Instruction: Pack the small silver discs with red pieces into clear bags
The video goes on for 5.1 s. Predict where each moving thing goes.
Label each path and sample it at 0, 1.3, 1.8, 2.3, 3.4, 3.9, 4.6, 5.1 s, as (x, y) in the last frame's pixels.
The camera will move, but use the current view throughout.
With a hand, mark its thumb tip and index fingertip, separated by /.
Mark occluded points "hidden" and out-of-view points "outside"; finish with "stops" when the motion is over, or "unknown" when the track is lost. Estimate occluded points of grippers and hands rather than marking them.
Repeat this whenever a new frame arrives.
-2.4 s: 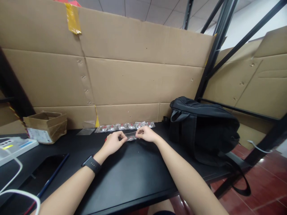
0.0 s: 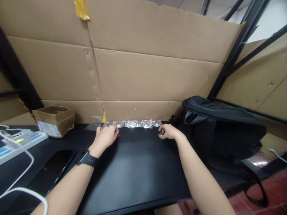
small silver disc: (161, 135) (137, 129) (136, 130) (134, 130) (135, 141) (137, 141) stops
small silver disc: hidden (162, 137) (162, 137) (162, 137) (162, 137) (161, 136) (161, 135) (155, 130)
small red piece: (118, 136) (132, 129) (133, 130) (133, 130) (137, 138) stops
left hand: (118, 132)/(117, 135) (134, 131)/(135, 130) (134, 131)/(135, 131) (135, 131)/(135, 131) (122, 132)/(123, 130) (119, 134)/(119, 136) (127, 133)/(127, 134) (130, 131)/(130, 133)
right hand: (162, 139)/(159, 132) (135, 136)/(136, 125) (134, 137)/(136, 128) (136, 132)/(136, 131) (139, 135)/(138, 137) (159, 138)/(156, 130) (162, 139)/(158, 132) (154, 135)/(153, 128)

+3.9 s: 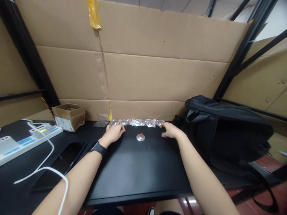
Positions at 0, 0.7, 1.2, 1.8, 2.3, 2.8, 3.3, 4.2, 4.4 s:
small silver disc: (164, 134) (164, 133) (158, 128) (137, 125) (138, 126) (137, 128) (138, 127) (137, 128) (138, 132)
small red piece: hidden (130, 128) (133, 128) (135, 126) (135, 126) (137, 128) (138, 129) (140, 129) (139, 132)
left hand: (124, 131)/(124, 132) (131, 130)/(131, 131) (134, 128)/(134, 130) (137, 127)/(138, 128) (135, 128)/(137, 128) (137, 126)/(137, 127) (138, 128)/(138, 129) (137, 133)/(139, 129) (138, 133)/(139, 133)
right hand: (162, 136)/(159, 128) (165, 137)/(162, 131) (158, 133)/(156, 127) (138, 132)/(137, 123) (137, 131)/(140, 124) (140, 125)/(140, 127) (140, 128)/(138, 130) (143, 129)/(143, 131) (141, 130)/(141, 132)

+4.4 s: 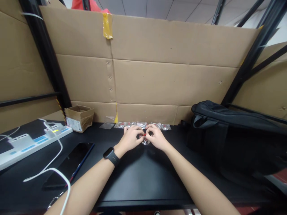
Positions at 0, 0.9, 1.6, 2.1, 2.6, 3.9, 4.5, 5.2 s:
small clear plastic bag: (107, 126) (107, 126) (107, 126) (107, 126) (107, 126) (108, 126) (127, 123) (146, 137)
small silver disc: (146, 142) (147, 135) (145, 130) (143, 131) (157, 128) (154, 129) (156, 127) (157, 134)
small silver disc: (144, 136) (138, 140) (141, 130) (141, 131) (154, 127) (152, 129) (154, 126) (156, 134)
small red piece: (144, 136) (137, 137) hidden hidden hidden hidden hidden hidden
left hand: (143, 136)/(144, 136) (138, 136)/(138, 137) (142, 130)/(143, 132) (142, 130)/(143, 131) (95, 102)/(82, 92) (118, 133)/(116, 128) (123, 124)/(123, 125) (141, 144)/(147, 141)
right hand: (146, 134)/(147, 136) (149, 134)/(148, 135) (145, 130)/(144, 131) (141, 136)/(142, 129) (152, 130)/(153, 124) (151, 133)/(150, 127) (153, 131)/(153, 125) (155, 138)/(153, 135)

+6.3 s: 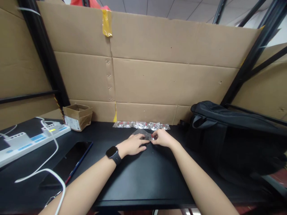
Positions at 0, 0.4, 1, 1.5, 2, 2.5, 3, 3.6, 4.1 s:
small clear plastic bag: (143, 135) (142, 135) (144, 138) (148, 141) (147, 138) (145, 133) (144, 136) (144, 134) (137, 140)
small silver disc: (154, 137) (149, 139) (146, 139) hidden hidden hidden hidden hidden (138, 139)
small silver disc: (153, 137) (148, 139) (145, 140) hidden hidden hidden hidden hidden (137, 139)
left hand: (146, 148)/(151, 142) (145, 149)/(150, 143) (144, 150)/(150, 146) (140, 150)/(147, 149) (142, 140)/(142, 139) (139, 136)/(139, 137) (137, 137)/(143, 133) (140, 137)/(142, 136) (133, 140)/(135, 136)
right hand: (153, 141)/(153, 139) (152, 140)/(150, 139) (147, 142)/(148, 135) (144, 138)/(148, 132) (150, 140)/(150, 136) (151, 135)/(151, 137) (151, 136)/(146, 132) (148, 136)/(145, 135) (148, 141)/(146, 135)

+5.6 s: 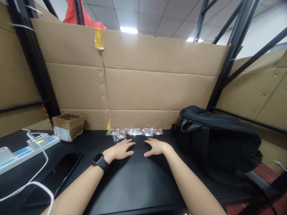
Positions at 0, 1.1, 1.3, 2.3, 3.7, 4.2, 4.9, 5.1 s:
small clear plastic bag: (119, 136) (118, 135) (124, 139) (129, 148) (144, 136) (146, 124) (99, 124) (90, 129)
left hand: (133, 153)/(135, 143) (122, 140)/(123, 134) (124, 140)/(125, 138) (133, 135)/(134, 136) (128, 127)/(130, 129) (129, 128)/(132, 132) (102, 126)/(97, 120) (95, 128)/(84, 123)
right hand: (145, 158)/(145, 141) (144, 157)/(144, 142) (145, 156)/(144, 142) (137, 140)/(136, 138) (147, 127)/(146, 129) (154, 123)/(153, 124) (146, 133)/(144, 131) (149, 135)/(147, 132)

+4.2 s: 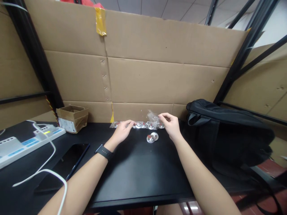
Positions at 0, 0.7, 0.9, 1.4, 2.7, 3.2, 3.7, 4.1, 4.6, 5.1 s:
small clear plastic bag: (153, 118) (104, 117) (95, 122) (94, 127) stops
small clear plastic bag: (114, 125) (114, 125) (114, 125) (117, 126) (145, 131) (144, 133) (140, 137) (129, 121) (100, 125) (100, 125)
small silver disc: hidden hidden hidden hidden (143, 130) (141, 130) (139, 137) (138, 144) stops
small silver disc: hidden hidden hidden hidden (144, 132) (142, 130) (142, 137) (141, 140) stops
left hand: (134, 121)/(136, 125) (106, 119)/(102, 113) (100, 121)/(89, 116) (119, 130)/(119, 125) (143, 131)/(143, 127) (139, 128)/(138, 125) (139, 126)/(140, 124) (119, 114)/(122, 113) (117, 127)/(119, 120) (124, 129)/(126, 123)
right hand: (160, 116)/(158, 118) (151, 127)/(149, 124) (154, 129)/(151, 126) (157, 133)/(151, 129) (147, 127)/(146, 126) (150, 130)/(152, 131) (152, 125)/(152, 124) (154, 125)/(153, 124) (152, 126)/(151, 127) (152, 128)/(150, 128)

